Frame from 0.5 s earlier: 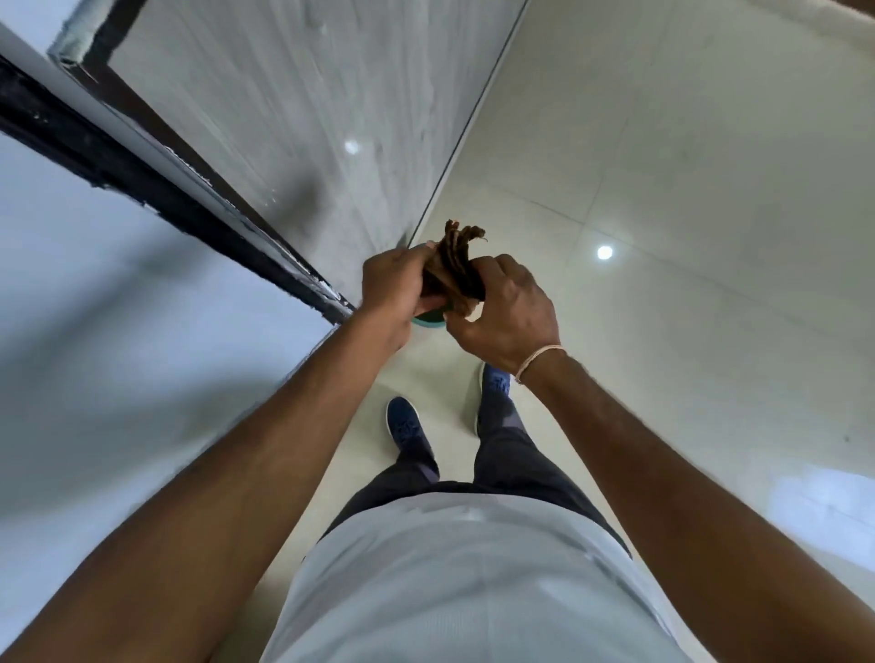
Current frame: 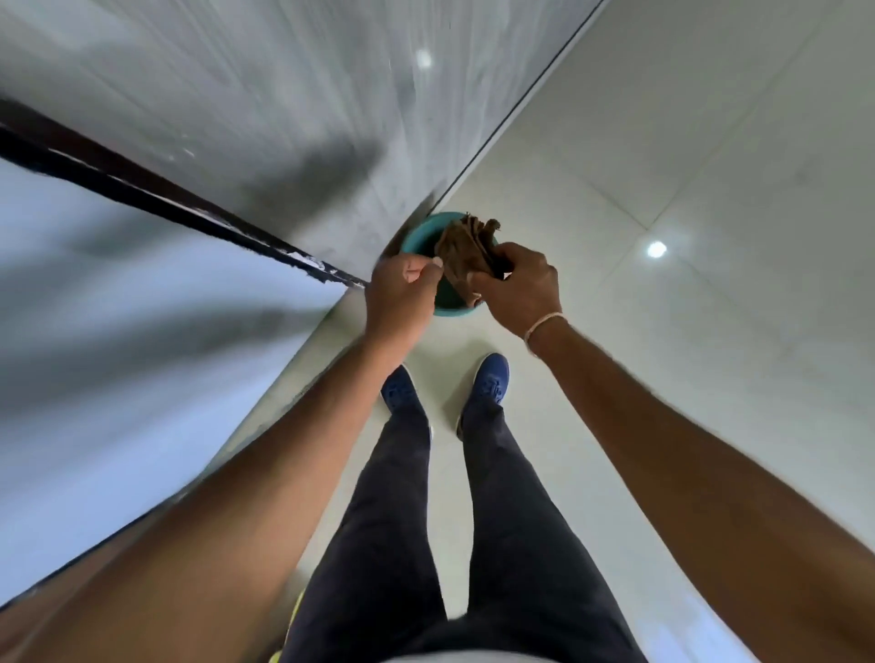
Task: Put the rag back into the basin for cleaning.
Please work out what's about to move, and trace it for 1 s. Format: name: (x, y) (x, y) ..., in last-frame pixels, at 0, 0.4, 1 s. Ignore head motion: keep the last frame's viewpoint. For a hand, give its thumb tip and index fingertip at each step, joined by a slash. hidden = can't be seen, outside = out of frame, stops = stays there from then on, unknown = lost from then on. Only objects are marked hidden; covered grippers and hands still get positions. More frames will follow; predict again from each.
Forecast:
brown rag: (468, 256) (459, 273) (438, 274)
left hand: (436, 260)/(443, 267) (434, 297)/(423, 282) (426, 301)/(414, 277)
right hand: (471, 275)/(482, 257) (464, 270)/(472, 268) (444, 271)/(453, 267)

